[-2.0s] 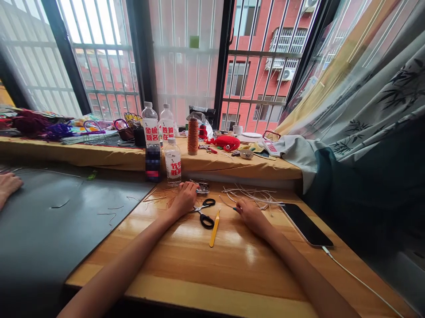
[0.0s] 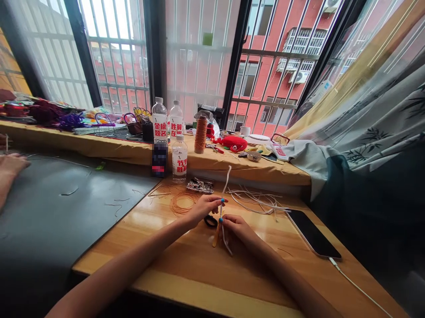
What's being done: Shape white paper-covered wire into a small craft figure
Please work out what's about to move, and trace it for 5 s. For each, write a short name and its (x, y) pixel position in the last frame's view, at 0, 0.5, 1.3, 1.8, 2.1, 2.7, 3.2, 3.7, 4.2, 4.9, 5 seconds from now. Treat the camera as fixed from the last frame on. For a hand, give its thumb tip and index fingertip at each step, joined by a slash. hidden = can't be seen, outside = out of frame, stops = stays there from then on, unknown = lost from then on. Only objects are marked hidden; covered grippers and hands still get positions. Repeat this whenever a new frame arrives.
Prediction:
white paper-covered wire: (221, 210) (221, 212) (221, 215) (227, 221) (228, 222) (228, 224) (227, 222) (221, 224) (222, 223) (220, 222) (222, 225)
left hand: (224, 202)/(228, 202) (218, 205)/(227, 204) (216, 206)/(227, 207) (222, 205)/(230, 206) (223, 205)/(231, 206) (224, 207)/(226, 210) (223, 200)/(226, 204) (225, 203)/(226, 204) (223, 202)/(222, 199) (223, 201)/(222, 199) (224, 203)/(225, 201)
right hand: (219, 220)/(220, 229) (222, 221)/(218, 227) (223, 214)/(216, 220) (225, 215)/(218, 222) (228, 212)/(220, 219) (224, 214)/(219, 221) (224, 214)/(215, 218) (220, 222)/(216, 231) (220, 220)/(212, 221) (221, 217)/(211, 226) (222, 216)/(213, 223)

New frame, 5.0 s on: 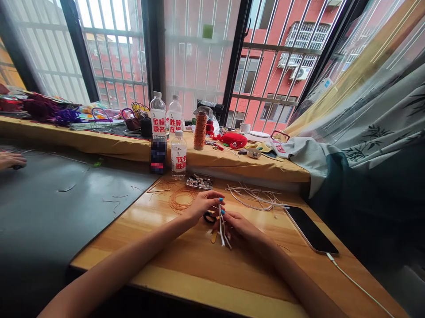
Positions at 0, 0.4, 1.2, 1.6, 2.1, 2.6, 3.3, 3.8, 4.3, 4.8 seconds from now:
white paper-covered wire: (221, 222) (229, 214) (229, 208) (225, 214) (224, 214) (222, 208) (224, 205) (234, 201) (231, 201) (231, 206)
left hand: (224, 200)/(224, 198) (220, 202)/(226, 198) (226, 207)/(228, 206) (225, 208)/(227, 209) (225, 207)/(227, 206) (222, 203)/(224, 202) (223, 200)/(224, 197) (228, 220)/(234, 212) (227, 216)/(231, 215) (229, 220)/(232, 212)
right hand: (221, 213)/(212, 219) (228, 207)/(223, 208) (229, 206)/(225, 203) (224, 210)/(221, 214) (223, 213)/(219, 217) (222, 212)/(220, 219) (225, 210)/(220, 208) (235, 202)/(234, 198) (232, 204)/(229, 200) (231, 205)/(228, 203)

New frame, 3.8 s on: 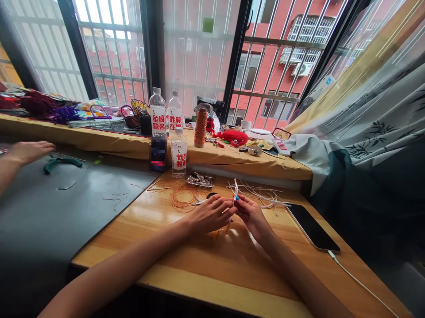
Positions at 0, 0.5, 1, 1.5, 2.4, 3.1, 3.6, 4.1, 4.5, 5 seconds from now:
white paper-covered wire: (235, 199) (232, 199) (232, 204) (233, 199) (229, 201) (222, 192) (229, 203) stops
left hand: (229, 217)/(236, 210) (228, 214)/(233, 213) (230, 218)/(233, 210) (229, 209)/(231, 207) (229, 206)/(227, 205) (225, 199)/(224, 199) (227, 203)/(230, 208) (224, 201)/(223, 201) (225, 204)/(228, 205) (223, 203)/(228, 204)
right hand: (237, 200)/(235, 196) (233, 202)/(231, 197) (232, 203)/(229, 200) (232, 204)/(229, 201) (228, 208)/(226, 210) (228, 206)/(224, 201) (233, 202)/(229, 201) (230, 203)/(226, 200) (235, 200)/(230, 199) (234, 202)/(229, 198)

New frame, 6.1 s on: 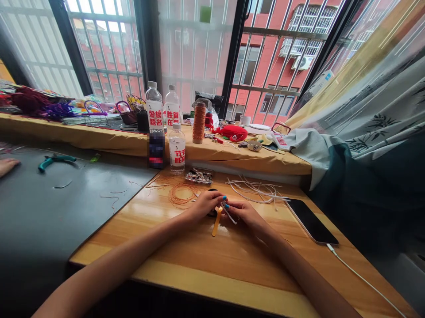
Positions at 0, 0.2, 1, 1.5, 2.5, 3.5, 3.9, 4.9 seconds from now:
white paper-covered wire: (227, 211) (226, 214) (224, 205) (221, 207) (223, 202) stops
left hand: (226, 197)/(226, 204) (225, 198)/(225, 204) (223, 200)/(223, 206) (221, 200)/(217, 207) (222, 192)/(220, 208) (221, 190)/(215, 202) (190, 184)/(191, 187) (203, 178)/(207, 178)
right hand: (226, 206)/(219, 207) (224, 208)/(217, 210) (224, 207)/(219, 213) (223, 210)/(223, 217) (225, 205)/(223, 212) stops

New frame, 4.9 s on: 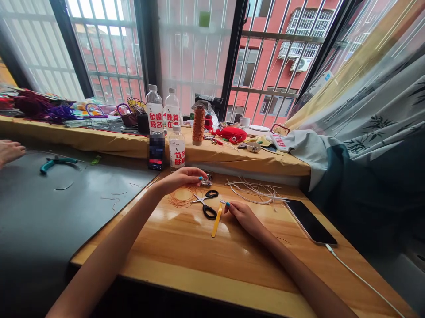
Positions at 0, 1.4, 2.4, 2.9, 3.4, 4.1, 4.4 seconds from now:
strand of thin orange thread: (195, 188) (219, 201) (222, 204) stops
left hand: (202, 180)/(206, 180) (224, 201)/(225, 201) (223, 199)/(224, 200) (223, 198)/(225, 198) (224, 202)/(227, 199) (222, 196)/(222, 197) (222, 197)/(223, 197)
right hand: (227, 203)/(225, 213) (226, 203)/(223, 214) (228, 203)/(220, 199) (227, 201)/(219, 201) (229, 202)/(224, 201) stops

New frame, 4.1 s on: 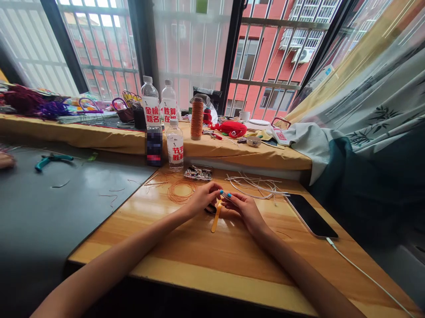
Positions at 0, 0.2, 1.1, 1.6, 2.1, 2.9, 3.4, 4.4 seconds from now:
left hand: (221, 192)/(222, 192) (222, 192)/(223, 192) (221, 195)/(224, 195) (219, 195)/(225, 195) (220, 206)/(224, 202) (221, 196)/(223, 201) (215, 192)/(216, 193) (216, 184)/(214, 194)
right hand: (228, 195)/(223, 194) (228, 196)/(222, 194) (226, 200)/(220, 196) (227, 199)/(222, 197) (232, 195)/(232, 194) (225, 202)/(223, 203) (227, 200)/(228, 194) (221, 204)/(218, 205)

